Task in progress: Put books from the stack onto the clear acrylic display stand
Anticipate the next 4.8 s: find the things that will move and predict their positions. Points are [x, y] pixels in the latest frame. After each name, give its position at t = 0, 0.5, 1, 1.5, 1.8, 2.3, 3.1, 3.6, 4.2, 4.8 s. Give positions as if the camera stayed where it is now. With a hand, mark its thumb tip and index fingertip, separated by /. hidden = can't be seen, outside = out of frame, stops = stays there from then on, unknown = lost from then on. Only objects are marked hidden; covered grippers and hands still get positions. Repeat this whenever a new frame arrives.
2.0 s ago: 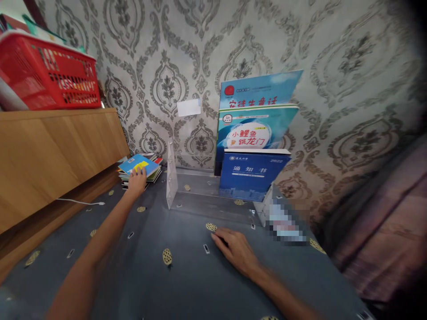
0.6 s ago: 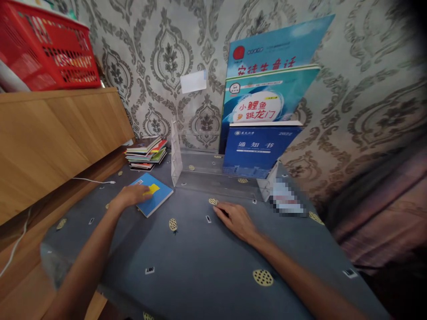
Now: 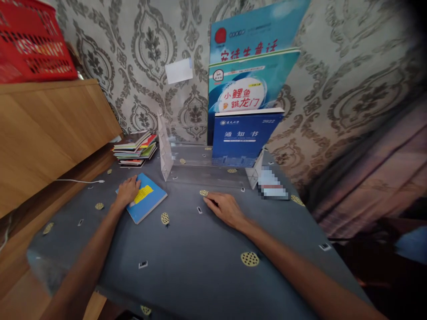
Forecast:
blue book with yellow heart: [141, 196] [150, 207] [163, 221] [189, 229] [203, 229] [226, 234] stops
left hand: [139, 180]/[137, 176] [146, 188]/[145, 182] [161, 197]/[160, 188] [188, 201]/[188, 190] [204, 202]/[203, 191] [226, 203]/[231, 192] [198, 203]/[207, 188] [203, 203]/[211, 198] [241, 238]/[253, 231] [239, 266]/[260, 268]
right hand: [205, 198]/[207, 206] [205, 199]/[207, 206] [205, 199]/[207, 207] [207, 197]/[210, 207] [216, 197]/[218, 207] [233, 207]/[229, 209] [206, 216]/[204, 204] [240, 205]/[230, 197] [241, 203]/[230, 196] [238, 207]/[229, 198]

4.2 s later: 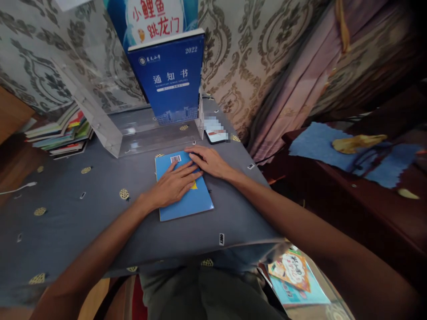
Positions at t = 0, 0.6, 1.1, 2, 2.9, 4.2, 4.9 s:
left hand: [193, 183]/[203, 174] [192, 204]/[208, 198] [166, 193]/[175, 178] [165, 188]/[162, 169] [167, 179]/[166, 167] [167, 182]/[175, 173] [167, 174]/[173, 165]
right hand: [190, 155]/[182, 152] [188, 158]/[181, 154] [164, 255]/[154, 227] [192, 208]/[184, 189] [197, 179]/[200, 156] [203, 175]/[187, 176] [174, 171]/[171, 159]

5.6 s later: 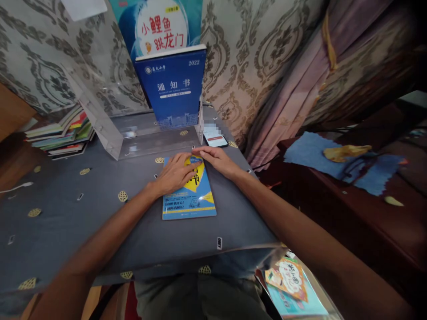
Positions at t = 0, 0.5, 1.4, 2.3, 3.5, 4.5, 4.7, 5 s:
blue book with yellow heart: [187, 186] [188, 185] [186, 186] [160, 188] [165, 183] [158, 185] stops
left hand: [194, 173]/[202, 164] [202, 213]/[216, 211] [172, 188]/[177, 176] [187, 185]/[182, 175] [190, 179]/[185, 180] [162, 221]/[166, 197] [163, 216]/[168, 200] [162, 215]/[167, 202]
right hand: [197, 153]/[191, 152] [197, 155]/[191, 153] [196, 230]/[178, 219] [192, 167]/[185, 171] [207, 152]/[196, 153] [180, 166]/[179, 168] [177, 165]/[175, 166] [178, 169]/[175, 169]

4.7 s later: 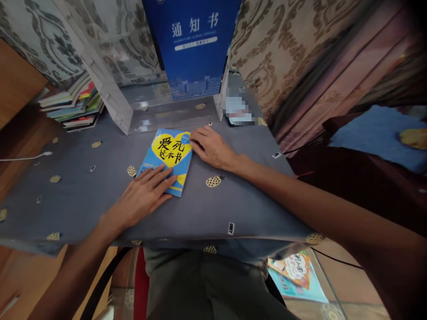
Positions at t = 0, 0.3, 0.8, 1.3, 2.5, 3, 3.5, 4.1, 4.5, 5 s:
blue book with yellow heart: [167, 162] [167, 162] [169, 161] [168, 160] [176, 167] [174, 163] [177, 159] [183, 154] stops
left hand: [171, 195]/[177, 178] [170, 194]/[176, 180] [167, 191]/[175, 181] [162, 177]/[167, 168] [158, 144]/[159, 141] [153, 140]/[155, 137] [154, 138]/[161, 134] [160, 148]/[166, 136] [159, 145]/[164, 135] [159, 143]/[164, 134]
right hand: [189, 142]/[187, 143] [191, 146]/[187, 147] [185, 157]/[181, 161] [174, 204]/[173, 205] [188, 160]/[185, 140] [184, 152]/[181, 149] [187, 147]/[186, 145] [196, 137]/[193, 139] stops

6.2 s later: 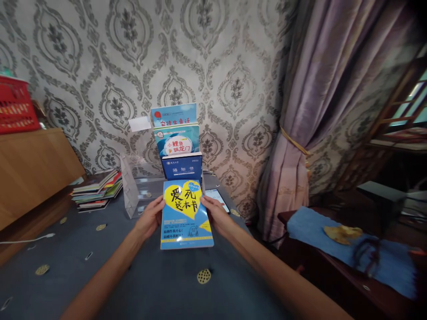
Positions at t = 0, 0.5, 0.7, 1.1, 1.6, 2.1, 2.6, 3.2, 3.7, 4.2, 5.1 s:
blue book with yellow heart: [185, 213] [186, 189] [185, 179] [183, 160] [183, 159] [182, 159] [182, 156] [177, 157] [180, 162] stops
left hand: [169, 201]/[172, 194] [172, 181]/[173, 175] [174, 172]/[173, 168] [172, 158]/[171, 153] [170, 157]/[169, 150] [169, 158]/[168, 152] [168, 155]/[167, 148] [163, 156]/[162, 150] [166, 161]/[166, 154] [167, 164]/[167, 158] [166, 164]/[164, 164]
right hand: [196, 198]/[194, 199] [196, 178]/[194, 178] [196, 168]/[194, 167] [197, 154]/[195, 154] [198, 155]/[195, 154] [197, 155]/[195, 156] [198, 151]/[196, 153] [193, 153]/[190, 153] [196, 158]/[192, 156] [196, 161]/[193, 160] [195, 163]/[193, 161]

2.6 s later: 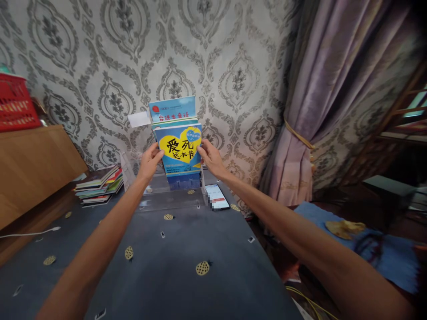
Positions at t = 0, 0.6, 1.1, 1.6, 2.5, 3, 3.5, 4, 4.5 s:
blue book with yellow heart: [180, 151] [176, 152] [179, 157] [179, 159] [179, 160] [182, 162] [183, 168] stops
left hand: [166, 150]/[165, 143] [161, 151]/[161, 146] [164, 156]/[165, 149] [165, 159]/[166, 153] [165, 160]/[163, 159] [165, 162]/[166, 160] [166, 167]/[166, 162] [169, 175]/[170, 168] [167, 171]/[166, 162]
right hand: [196, 146]/[195, 148] [192, 148]/[189, 148] [194, 153]/[191, 151] [194, 156]/[192, 155] [195, 158]/[193, 156] [196, 160]/[194, 159] [198, 166]/[199, 155] stops

